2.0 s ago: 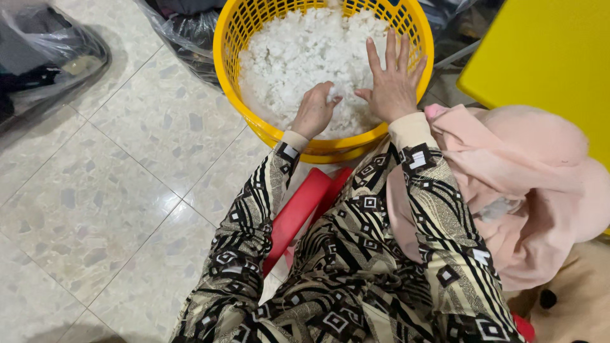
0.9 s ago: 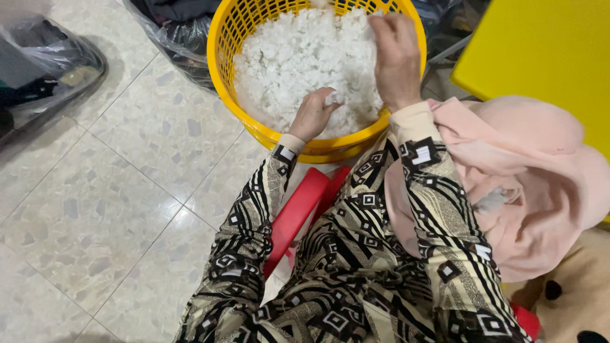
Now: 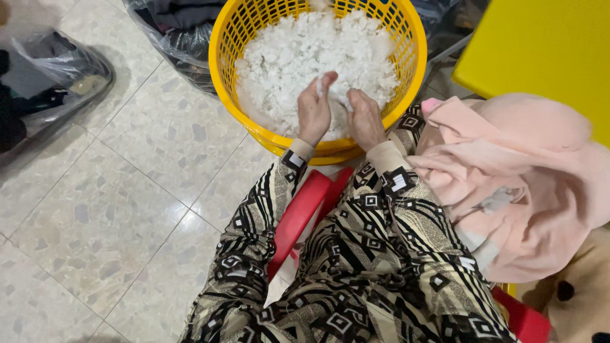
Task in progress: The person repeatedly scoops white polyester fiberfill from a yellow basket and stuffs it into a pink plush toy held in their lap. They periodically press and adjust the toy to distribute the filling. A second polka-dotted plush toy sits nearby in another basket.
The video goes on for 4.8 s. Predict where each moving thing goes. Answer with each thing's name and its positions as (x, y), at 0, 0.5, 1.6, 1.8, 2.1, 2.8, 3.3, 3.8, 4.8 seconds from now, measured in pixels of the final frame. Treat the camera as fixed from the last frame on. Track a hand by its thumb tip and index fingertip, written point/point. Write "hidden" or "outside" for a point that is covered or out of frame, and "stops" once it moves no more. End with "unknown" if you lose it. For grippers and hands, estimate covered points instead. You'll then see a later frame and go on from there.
left hand: (326, 76)/(333, 72) (333, 110)/(323, 45) (345, 40)/(344, 24) (334, 83)/(312, 43) (350, 101)/(344, 62) (327, 49)/(328, 40) (330, 94)/(325, 77) (342, 91)/(339, 48) (461, 191)/(483, 188)
right hand: (351, 104)/(350, 99) (362, 90)/(368, 84) (371, 98)/(370, 88) (370, 94)/(370, 87) (370, 89)/(366, 85) (372, 89)/(372, 85) (357, 106)/(362, 84) (350, 95)/(383, 38) (478, 224)/(503, 211)

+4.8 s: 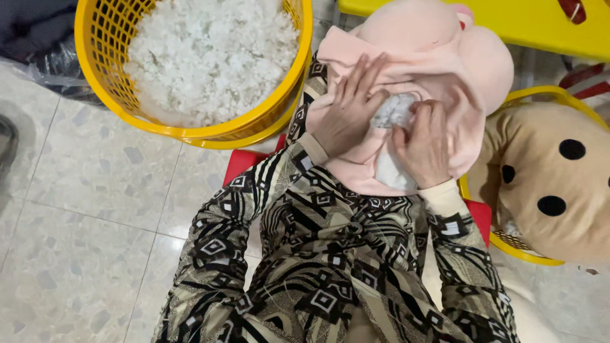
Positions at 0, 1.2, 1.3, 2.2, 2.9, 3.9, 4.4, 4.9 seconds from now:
pink plush toy: (410, 86) (421, 93) (421, 87) (436, 60) stops
white fiberfill clump: (394, 111) (432, 111) (442, 112) (256, 31) (208, 6) (231, 31) (246, 45) (225, 40)
left hand: (371, 105)/(387, 92) (424, 133)/(425, 81) (409, 112)/(420, 87) (237, 38)/(208, 2) (223, 12)/(203, 1) (232, 21)/(221, 2) (243, 34)/(242, 23) (217, 20)/(217, 19)
right hand: (398, 129)/(412, 108) (444, 124)/(445, 105) (457, 124)/(461, 108) (289, 40)/(270, 17) (234, 5)/outside outside outside outside

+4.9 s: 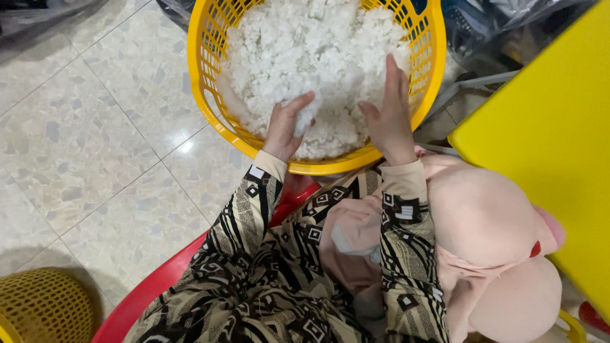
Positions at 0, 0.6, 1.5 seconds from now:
white fiberfill clump: (305, 112) (314, 107) (319, 106)
left hand: (310, 96)/(312, 91) (327, 111)/(327, 98) (330, 121)/(330, 104)
right hand: (365, 101)/(393, 59) (351, 96)/(379, 56) (351, 105)/(346, 99)

